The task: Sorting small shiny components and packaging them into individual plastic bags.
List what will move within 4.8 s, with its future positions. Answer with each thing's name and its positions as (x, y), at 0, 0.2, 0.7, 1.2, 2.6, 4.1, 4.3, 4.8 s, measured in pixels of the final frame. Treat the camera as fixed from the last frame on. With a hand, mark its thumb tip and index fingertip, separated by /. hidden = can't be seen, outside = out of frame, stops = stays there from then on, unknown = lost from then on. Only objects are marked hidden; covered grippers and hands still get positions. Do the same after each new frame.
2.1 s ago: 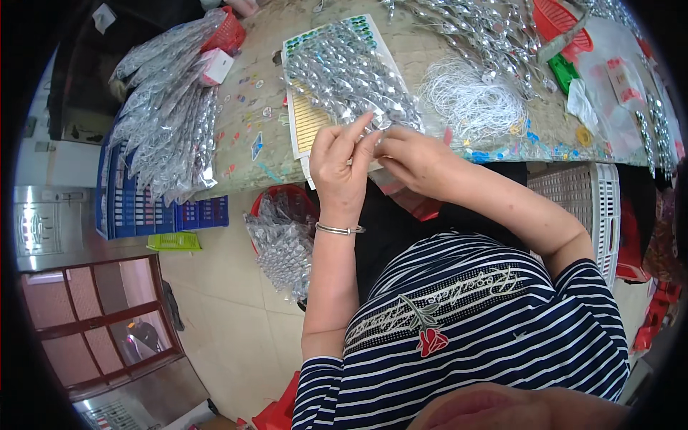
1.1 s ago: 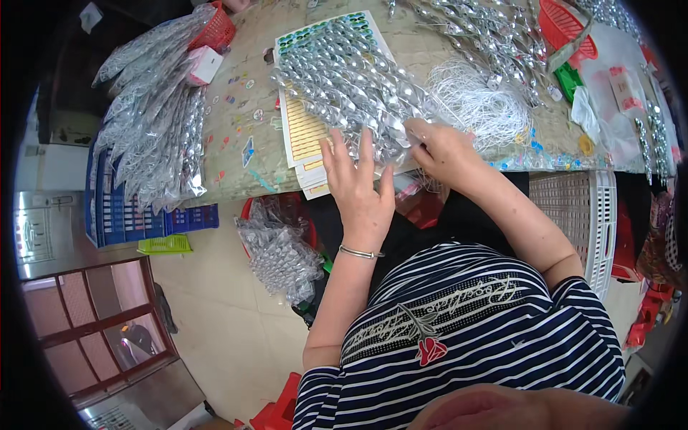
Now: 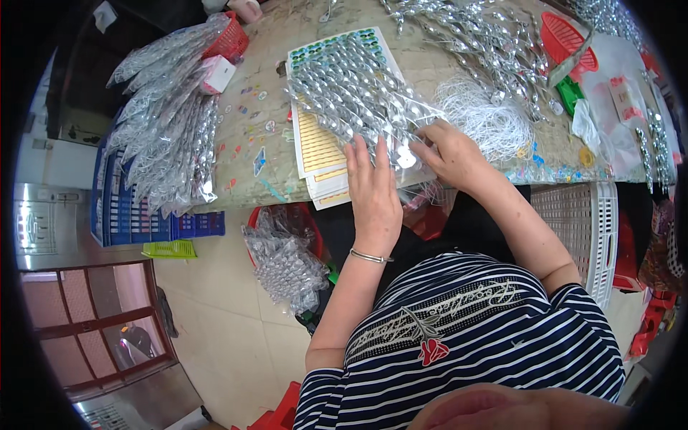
right hand: (418, 147)/(422, 134) (417, 155)/(423, 139) (424, 143)/(427, 138) (445, 147)/(445, 137) (455, 148)/(446, 125) (413, 144)/(415, 129) (422, 137)/(418, 120) (449, 148)/(435, 122)

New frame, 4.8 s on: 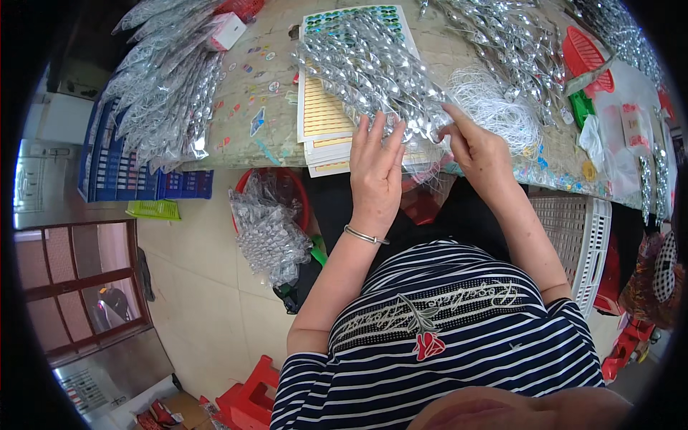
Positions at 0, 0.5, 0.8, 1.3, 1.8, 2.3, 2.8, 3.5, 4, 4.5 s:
clear plastic bag of silver spiral ornaments: (372, 77) (371, 79) (373, 77) (367, 82) (362, 77) (361, 77) (356, 78) (359, 71) (360, 77) (361, 88)
left hand: (397, 149)/(401, 124) (391, 155)/(396, 131) (384, 158)/(389, 133) (360, 166)/(342, 147) (343, 169)/(339, 165) (342, 167)/(339, 161) (345, 165)/(343, 159) (347, 165)/(347, 156) (344, 197)/(332, 180) (373, 220)/(373, 211)
right hand: (458, 134)/(447, 105) (449, 154)/(448, 140) (423, 133)/(423, 128) (374, 167)/(368, 159) (364, 164)/(352, 149) (378, 155)/(356, 126) (363, 145)/(348, 118) (366, 137)/(355, 105) (401, 159)/(388, 139) (419, 150)/(412, 145)

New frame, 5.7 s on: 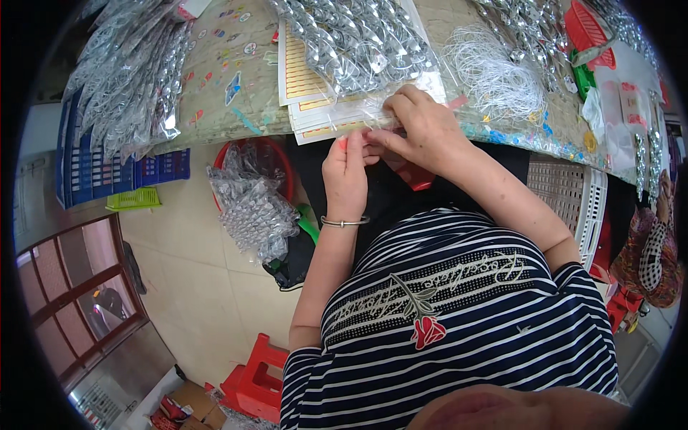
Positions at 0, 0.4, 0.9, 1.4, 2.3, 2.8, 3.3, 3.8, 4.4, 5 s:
thin pink adhesive backing strip: hidden hidden (393, 132) (387, 136) (376, 137) (382, 136) (373, 138) (385, 135) (379, 138) (387, 136)
left hand: (355, 134)/(370, 132) (351, 132)/(364, 125) (344, 138)/(362, 142) (344, 139)/(362, 146) (337, 139)/(359, 144) (326, 143)/(354, 147) (327, 142)/(353, 145) (327, 143)/(352, 152) (332, 143)/(358, 153) (334, 143)/(359, 156)
right hand: (379, 130)/(393, 109) (383, 123)/(389, 115) (414, 105)/(406, 92) (429, 146)/(404, 125) (411, 148)/(390, 119) (414, 128)/(393, 110) (409, 161)/(388, 135) (402, 123)/(394, 111) (398, 115)/(401, 107) (409, 120)/(413, 111)

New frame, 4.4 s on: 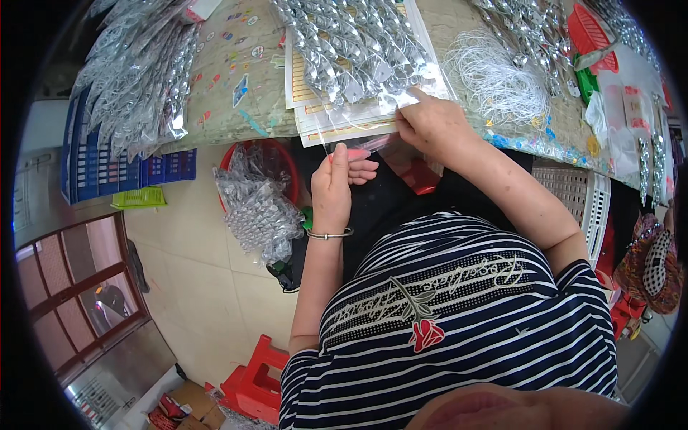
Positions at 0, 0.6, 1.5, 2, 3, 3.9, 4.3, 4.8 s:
right hand: (402, 119)/(405, 111) (413, 123)/(417, 114) (420, 103)/(421, 96) (442, 135)/(419, 112) (414, 155)/(407, 119) (421, 149)/(416, 127) (421, 136)/(414, 113) (415, 121)/(405, 101)

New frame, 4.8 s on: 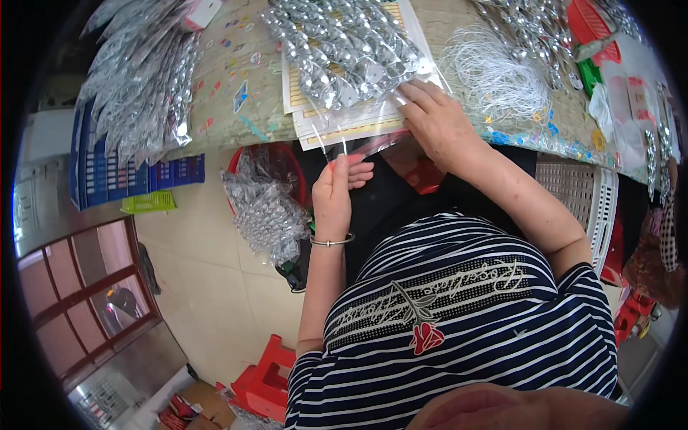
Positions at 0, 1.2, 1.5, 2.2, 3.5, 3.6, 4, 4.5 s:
thin pink adhesive backing strip: (387, 141) (425, 120) (422, 121) (343, 160) (516, 116) (526, 121) hidden hidden
left hand: (340, 157)/(359, 158) (328, 140)/(346, 151) (332, 143)/(349, 151) (322, 140)/(340, 156) (306, 150)/(322, 165) (305, 152)/(321, 166) (298, 157)/(318, 166) (309, 153)/(312, 135)
right hand: (413, 121)/(401, 101) (350, 159)/(342, 149) (350, 160)/(347, 154) (356, 158)/(351, 149) (626, 151)/(621, 136) (637, 145)/(632, 130) (527, 141)/(522, 134) (450, 118)/(435, 97)

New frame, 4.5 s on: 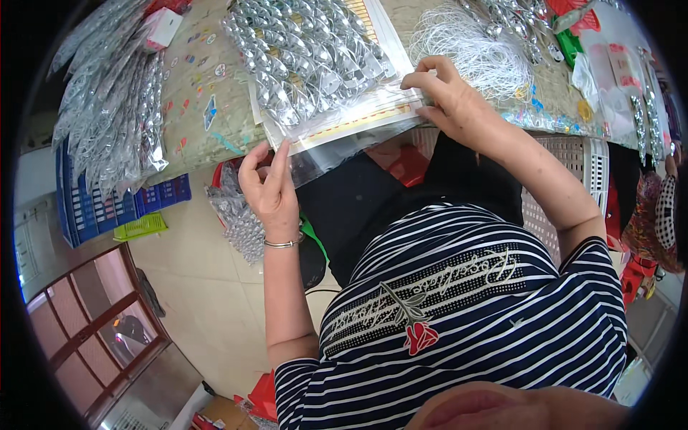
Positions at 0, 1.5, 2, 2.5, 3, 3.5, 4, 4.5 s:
left hand: (285, 162)/(285, 143) (292, 167)/(286, 158) (278, 164)/(279, 158) (273, 137)/(279, 157) (281, 128)/(295, 144) (289, 129)/(297, 149) (297, 123)/(292, 148) (291, 128)/(294, 144)
right hand: (427, 106)/(408, 86) (420, 100)/(420, 96) (416, 85)/(414, 87) (405, 80)/(406, 72) (401, 69)/(411, 76) (403, 74)/(413, 78) (379, 52)/(398, 64) (385, 42)/(387, 46)

